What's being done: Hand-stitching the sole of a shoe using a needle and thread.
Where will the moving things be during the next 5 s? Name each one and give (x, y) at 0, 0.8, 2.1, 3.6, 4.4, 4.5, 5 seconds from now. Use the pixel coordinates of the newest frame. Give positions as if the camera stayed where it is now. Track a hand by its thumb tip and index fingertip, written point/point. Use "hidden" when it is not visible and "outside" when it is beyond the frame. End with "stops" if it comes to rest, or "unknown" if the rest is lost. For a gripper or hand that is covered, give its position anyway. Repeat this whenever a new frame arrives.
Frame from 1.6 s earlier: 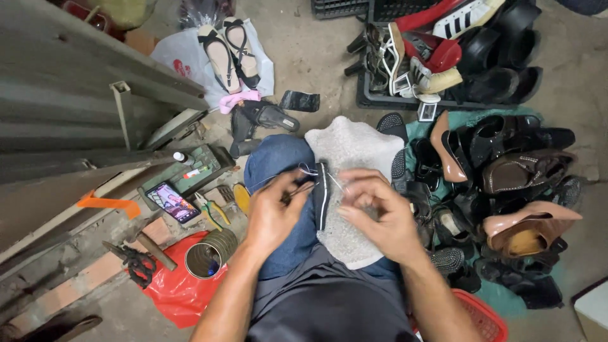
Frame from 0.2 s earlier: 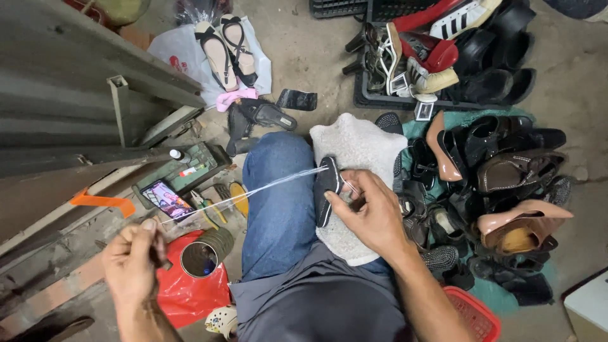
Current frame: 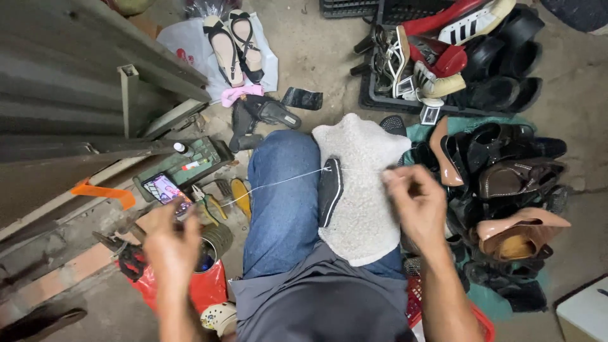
black shoe sole with white stitching: (330, 191) (338, 189) (356, 185) (339, 191) (333, 192) (334, 193) (327, 193)
white thread: (275, 183) (356, 171) (316, 180) (345, 175) (342, 177) (343, 178) (306, 183)
stitching awl needle: (179, 220) (319, 202) (360, 180) (330, 174) (327, 179) (326, 180) (267, 196)
left hand: (193, 215)/(182, 201) (325, 195)/(337, 178) (340, 198)/(357, 189) (303, 186)/(325, 182) (324, 180)/(318, 189) (327, 183)/(322, 185) (290, 201)/(267, 203)
right hand: (383, 182)/(385, 175) (379, 178)/(367, 179) (367, 188)/(379, 203) (398, 176)/(395, 182) (352, 185)/(341, 171) (349, 190)/(341, 173) (367, 207)/(354, 204)

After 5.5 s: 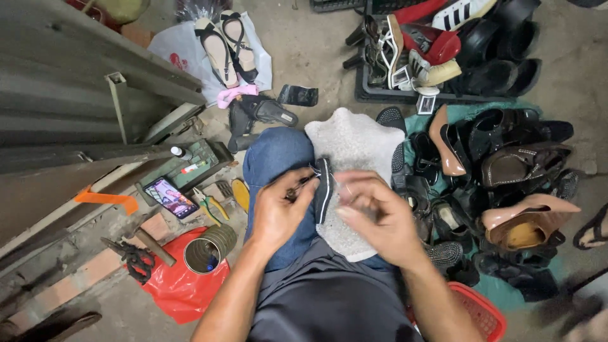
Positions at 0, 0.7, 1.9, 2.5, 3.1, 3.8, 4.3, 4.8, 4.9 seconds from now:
black shoe sole with white stitching: (324, 190) (330, 188) (328, 187) (343, 179) (354, 180) (343, 182) (338, 180) (333, 183) (333, 183)
white thread: (312, 177) (323, 175) (278, 193) (308, 179) (308, 179) (308, 179) (350, 172) (344, 168) (344, 172)
stitching awl needle: (295, 191) (310, 188) (309, 208) (332, 194) (358, 178) (339, 176) (335, 170) (326, 173) (325, 172)
left hand: (313, 186)/(313, 181) (320, 180)/(322, 175) (316, 200)/(326, 183) (330, 197)/(348, 184) (339, 201)/(353, 188) (316, 200)/(336, 188) (310, 180)/(330, 178) (317, 176)/(325, 174) (319, 173)/(319, 178)
right hand: (342, 212)/(344, 198) (326, 201)/(339, 182) (383, 186)/(379, 215) (345, 190)/(368, 204) (362, 187)/(377, 203) (346, 186)/(359, 199) (331, 189)/(347, 190) (351, 174)/(349, 158) (350, 184)/(343, 176)

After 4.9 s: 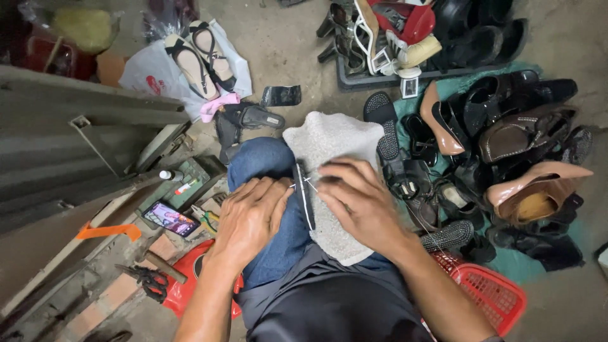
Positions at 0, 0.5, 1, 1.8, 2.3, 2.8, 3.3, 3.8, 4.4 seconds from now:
white thread: (312, 183) (305, 187) (296, 190) (238, 203) (248, 204) (229, 221) (233, 225) outside outside
stitching awl needle: (295, 185) (293, 186) (287, 188) (249, 215) (260, 209) (281, 197) hidden hidden hidden
left hand: (287, 188)/(290, 191) (296, 191)/(292, 184) (294, 195)/(283, 186) (269, 215)/(259, 220) (282, 202)/(276, 192) (290, 191)/(285, 195) (199, 243)/(206, 231) (243, 206)/(241, 188) (291, 219)/(300, 203)
right hand: (322, 194)/(314, 186) (320, 197)/(311, 185) (318, 195)/(301, 174) (368, 216)/(363, 219) (297, 216)/(309, 173) (300, 202)/(329, 209) (327, 197)/(334, 203) (322, 191)/(325, 158) (308, 213)/(326, 215)

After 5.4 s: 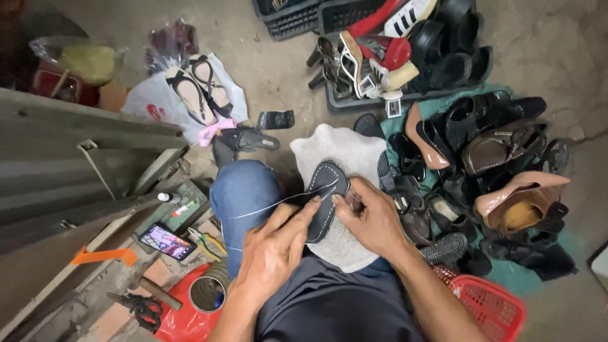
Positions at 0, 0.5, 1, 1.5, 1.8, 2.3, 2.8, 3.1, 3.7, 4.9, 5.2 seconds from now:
black shoe sole with white stitching: (324, 199) (321, 198) (306, 200) (300, 197) (297, 210) (297, 210) (282, 216) stops
white thread: (275, 204) (275, 204) (275, 204) (275, 204) (290, 183) (279, 192) (272, 202) (268, 204) (275, 195) (246, 211) (236, 213)
stitching awl needle: (321, 198) (323, 191) (298, 198) (289, 198) (283, 199) (283, 202) (256, 216) (271, 210) (273, 210) (229, 224) (231, 230)
left hand: (300, 231)/(316, 202) (302, 225)/(317, 196) (271, 228)/(290, 204) (273, 204)/(297, 200) (268, 206)/(286, 199) (280, 203)/(280, 211) (277, 224)/(251, 224) (271, 212)/(273, 218) (262, 212)/(274, 212) (251, 221)/(228, 227) (250, 229)/(232, 236)
right hand: (340, 205)/(346, 201) (335, 204)/(341, 201) (310, 209)/(318, 202) (298, 207)/(308, 198) (360, 174)/(366, 168) (318, 215)/(310, 213) (317, 204)/(309, 193) (316, 209)/(310, 193) (356, 178)/(346, 181) (317, 212)/(308, 193) (355, 219)/(346, 214)

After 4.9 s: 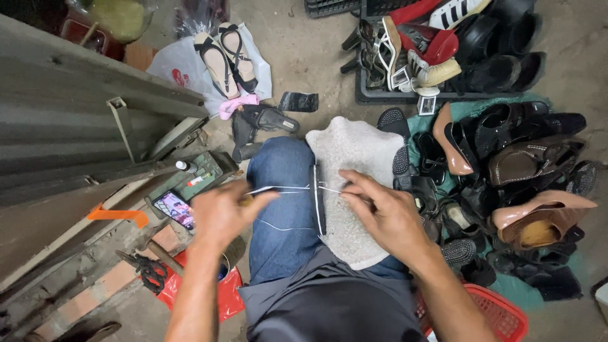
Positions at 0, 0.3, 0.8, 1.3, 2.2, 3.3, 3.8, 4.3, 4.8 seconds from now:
black shoe sole with white stitching: (318, 199) (318, 199) (318, 199) (319, 193) (322, 195) (330, 190) (329, 192) (331, 190) (327, 194)
white thread: (295, 188) (292, 188) (303, 188) (307, 180) (327, 183) (324, 193) (319, 188) (330, 183) (285, 200)
stitching awl needle: (250, 197) (250, 204) (273, 207) (297, 200) (301, 195) (311, 201) (299, 203) (320, 194) (132, 250)
left hand: (273, 198)/(248, 200) (271, 205)/(250, 209) (291, 202)/(289, 198) (313, 193)/(314, 185) (313, 193)/(319, 184) (323, 194)/(318, 193) (310, 199)/(313, 198) (325, 190)/(323, 186) (180, 241)/(178, 258)
right hand: (345, 198)/(339, 177) (385, 211)/(374, 205) (425, 175)/(436, 151) (317, 204)/(331, 169) (369, 196)/(381, 198) (334, 199)/(344, 164) (333, 197)/(343, 163) (335, 198)/(344, 162) (360, 188)/(374, 209)

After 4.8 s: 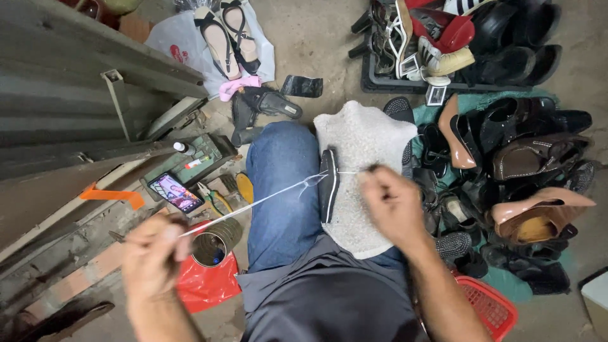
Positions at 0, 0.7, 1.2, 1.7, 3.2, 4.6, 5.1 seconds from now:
black shoe sole with white stitching: (328, 185) (325, 184) (331, 181) (340, 179) (330, 190) (322, 201) (325, 191)
white thread: (285, 190) (320, 179) (318, 205) (320, 172) (322, 167) hidden (337, 164)
stitching awl needle: (123, 238) (307, 207) (317, 206) (301, 177) (317, 170) hidden hidden
left hand: (175, 230)/(172, 248) (314, 193)/(322, 183) (318, 190)/(331, 180) (304, 199)/(314, 183) (293, 189)/(315, 178) (295, 178)/(305, 164) (301, 164)/(312, 154)
right hand: (363, 180)/(376, 202) (347, 191)/(349, 206) (328, 194)/(352, 200) (352, 180)/(367, 190) (324, 185)/(341, 184) (368, 162)/(377, 144) (364, 174)/(358, 172)

